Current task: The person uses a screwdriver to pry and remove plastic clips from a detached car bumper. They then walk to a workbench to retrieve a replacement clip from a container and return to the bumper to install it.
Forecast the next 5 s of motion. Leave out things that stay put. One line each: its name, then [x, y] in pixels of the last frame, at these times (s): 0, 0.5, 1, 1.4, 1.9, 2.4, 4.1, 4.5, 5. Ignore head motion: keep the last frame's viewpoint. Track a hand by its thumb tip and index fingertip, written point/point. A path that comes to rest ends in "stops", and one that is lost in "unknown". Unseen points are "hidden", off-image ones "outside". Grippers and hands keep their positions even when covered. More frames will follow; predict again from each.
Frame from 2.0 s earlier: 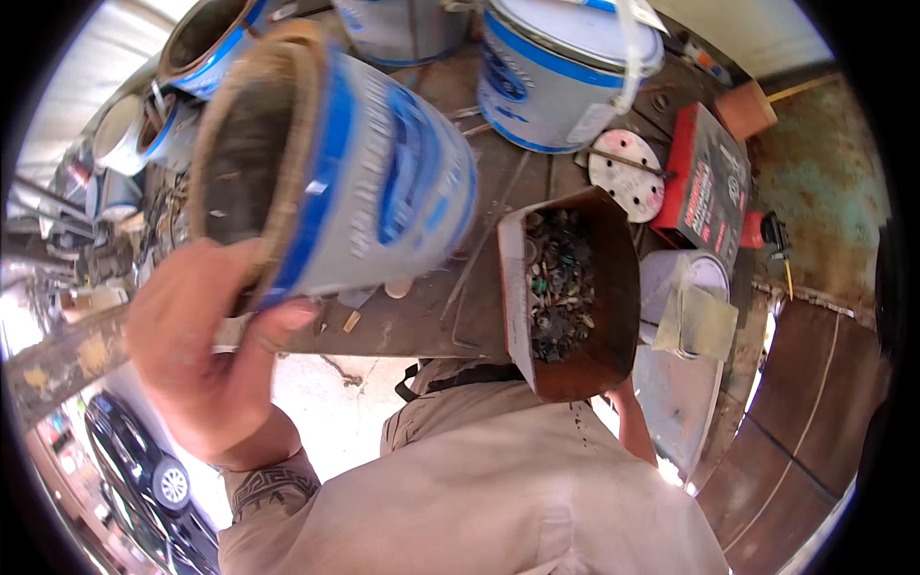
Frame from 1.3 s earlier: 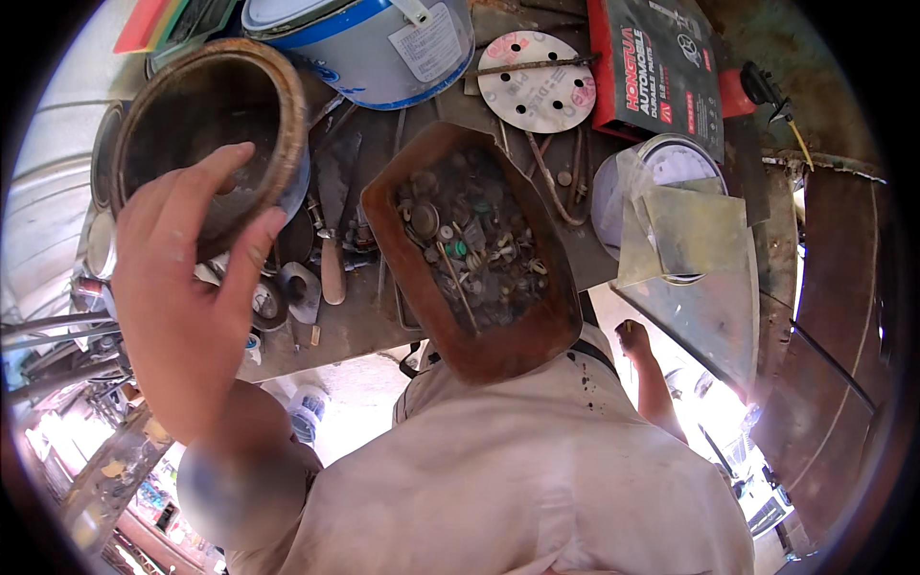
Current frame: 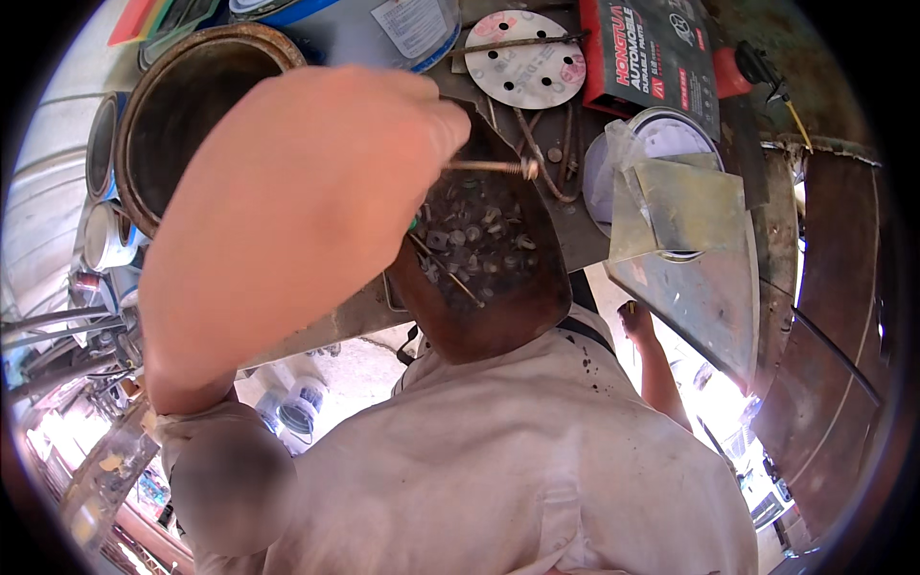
long metal bolt: [489, 167] [369, 222] hidden hidden hidden hidden hidden hidden hidden
left hand: [412, 173]/[410, 157] [377, 229]/[383, 221] [403, 243]/[425, 233] [398, 219]/[407, 203] [433, 203]/[441, 187] [377, 186]/[405, 174] [410, 184]/[450, 162] [419, 200]/[422, 194] [418, 205]/[420, 188]
right hand: [621, 311]/[621, 319] [616, 305]/[616, 314] [615, 304]/[615, 312] [615, 309]/[615, 317] [614, 307]/[615, 316] [617, 305]/[616, 313] [608, 309]/[608, 316] stops

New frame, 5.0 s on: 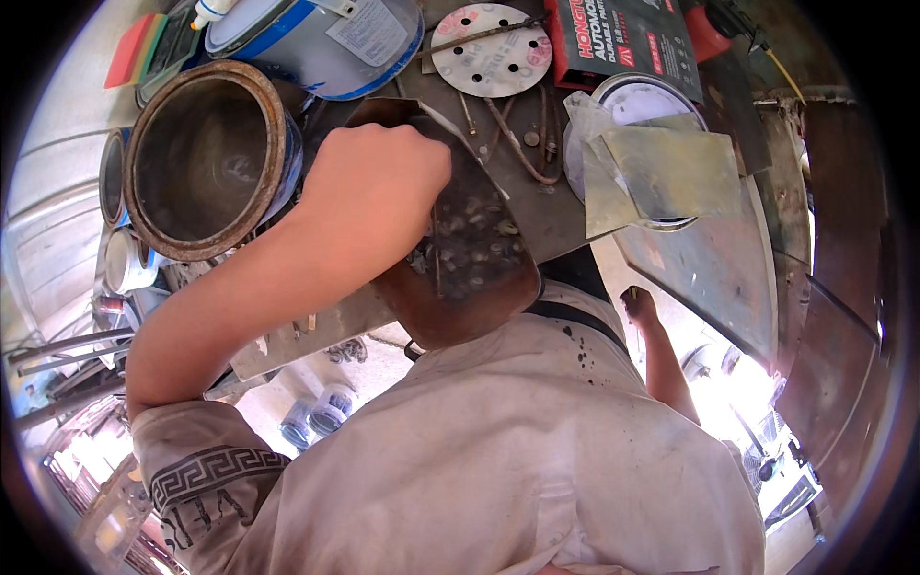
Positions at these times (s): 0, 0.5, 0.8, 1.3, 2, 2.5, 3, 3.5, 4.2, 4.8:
long metal bolt: hidden hidden hidden hidden [419, 205] [411, 203] [404, 201] [396, 199] [396, 199] hidden
left hand: [403, 203]/[404, 187] [388, 213]/[386, 204] [413, 202]/[415, 196] [418, 197]/[416, 199] [387, 201]/[388, 187] [388, 218]/[385, 175] [450, 226]/[432, 190] [476, 314]/[461, 286] [399, 319]/[412, 288] [413, 221]/[433, 202]

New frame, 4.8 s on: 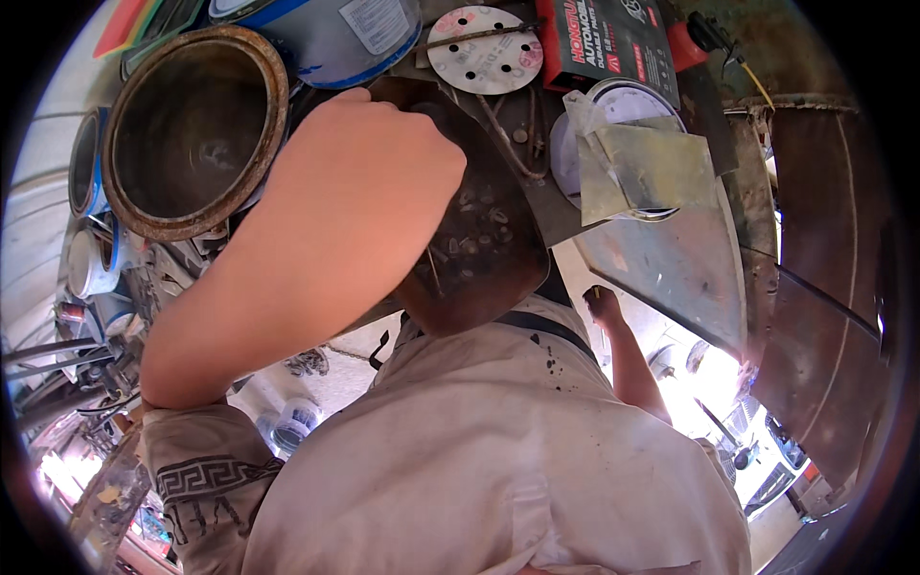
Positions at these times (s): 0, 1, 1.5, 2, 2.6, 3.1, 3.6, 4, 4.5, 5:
yellow and black screwdriver: [597, 295] [602, 293] [602, 295] [587, 316] [575, 344] [601, 362] [571, 352] [565, 365] [568, 352] [564, 362]
left hand: [406, 210]/[424, 193] [402, 220]/[414, 209] [357, 169]/[387, 147] [416, 229]/[429, 216] [388, 207]/[381, 189] [411, 242]/[417, 226] [417, 223]/[438, 189] [416, 224]/[429, 209] [403, 219]/[409, 201] [397, 216]/[402, 199]
right hand: [583, 293]/[583, 298] [589, 294]/[592, 301] [588, 294]/[588, 298] [577, 315]/[577, 322] [562, 342]/[562, 345] [588, 360]/[588, 363] [559, 350]/[558, 353] [555, 364]/[553, 367] [557, 350]/[554, 353] [553, 360]/[551, 364]

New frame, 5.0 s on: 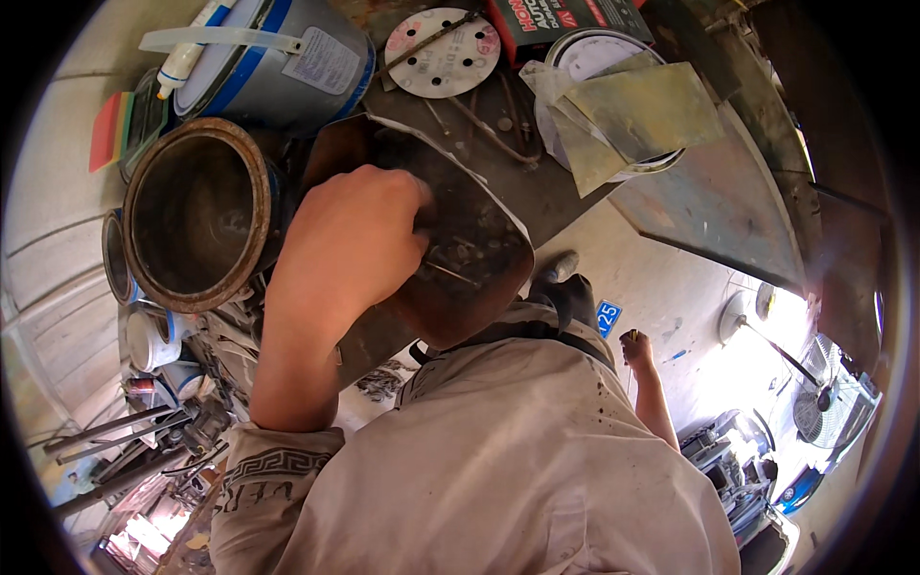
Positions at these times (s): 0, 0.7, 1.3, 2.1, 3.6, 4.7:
yellow and black screwdriver: [632, 336] [631, 334] [615, 353] [557, 468] [523, 566] outside
small fastener clip: hidden hidden hidden [725, 432] [551, 570] hidden
left hand: [409, 236]/[412, 217] [426, 228]/[420, 223] [458, 230]/[464, 203] [739, 423]/[733, 429] [546, 573]/[545, 568] outside
right hand: [622, 337]/[620, 341] [620, 334]/[618, 338] [604, 349]/[603, 354] [557, 460]/[552, 460] [531, 566]/[526, 564] outside

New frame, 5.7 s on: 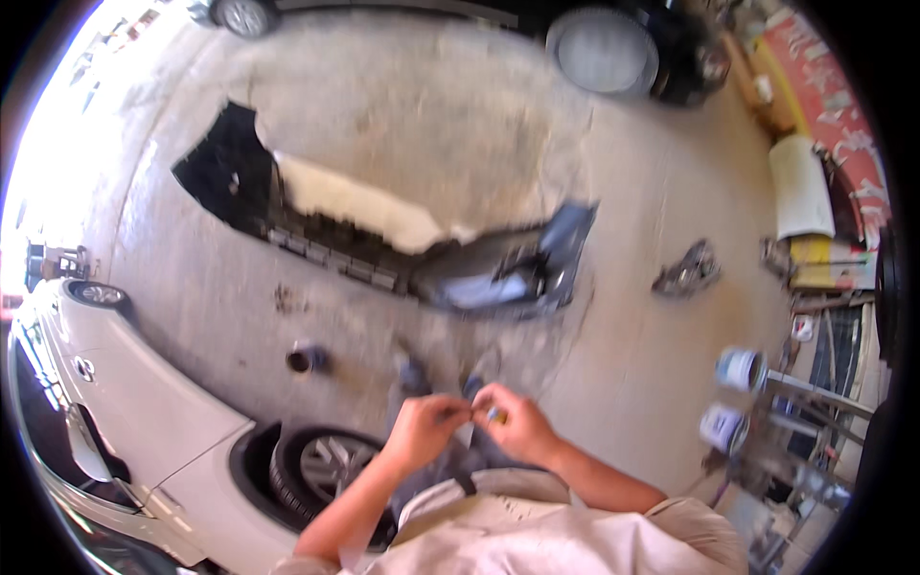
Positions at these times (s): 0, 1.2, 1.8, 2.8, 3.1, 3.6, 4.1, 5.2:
yellow and black screwdriver: [494, 415] [472, 344] [482, 321] [473, 321] [465, 327] [467, 324] [468, 327] [464, 301]
detached car bumper: [381, 259] [381, 259] [451, 285] [444, 287] [443, 291] [443, 293] [453, 300] [500, 319]
small fastener clip: [463, 411] hidden hidden hidden hidden hidden [453, 317] [456, 315]
left hand: [463, 414]/[463, 407] [449, 300]/[449, 298] [434, 312]/[433, 309] [441, 316]/[436, 314] stops
right hand: [471, 415]/[475, 405] [461, 349]/[463, 339] [481, 327]/[487, 315] [462, 328]/[474, 320] [462, 331]/[470, 320] [456, 332]/[468, 323] [460, 335]/[467, 325] [459, 314]/[462, 311]

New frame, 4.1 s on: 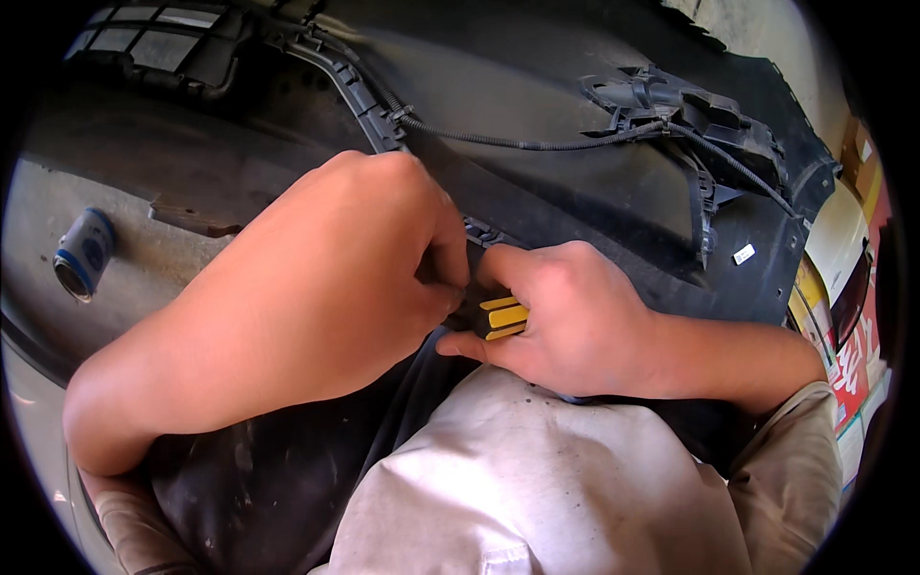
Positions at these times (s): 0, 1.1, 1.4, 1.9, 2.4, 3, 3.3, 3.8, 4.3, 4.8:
yellow and black screwdriver: [500, 318] [564, 253] [576, 241] [571, 230] [574, 238] [602, 247] [592, 266] [591, 271] [603, 264] [823, 502]
detached car bumper: [438, 115] [546, 327] [550, 324] [482, 228] [462, 186] [484, 242] [510, 190] [506, 195] [501, 194] [525, 85]
small fastener clip: [466, 295] [478, 275] [480, 271] [498, 256] [488, 259] [503, 262] [503, 295] [507, 302] [514, 289] hidden
left hand: [426, 297]/[426, 280] [413, 248]/[400, 230] [409, 247]/[397, 228] [406, 240]/[390, 219] [397, 223]/[375, 203] [390, 215]/[359, 191] [383, 213]/[345, 187] [384, 211]/[340, 186] [394, 210]/[337, 194] [472, 328]/[438, 232]
right hand: [463, 349]/[497, 295] [496, 276]/[500, 244] [499, 269]/[506, 229] [496, 270]/[506, 233] [501, 271]/[498, 254] [523, 275]/[513, 257] [531, 301]/[526, 286] [535, 306]/[531, 291] [560, 290]/[556, 280] [830, 471]/[833, 462]

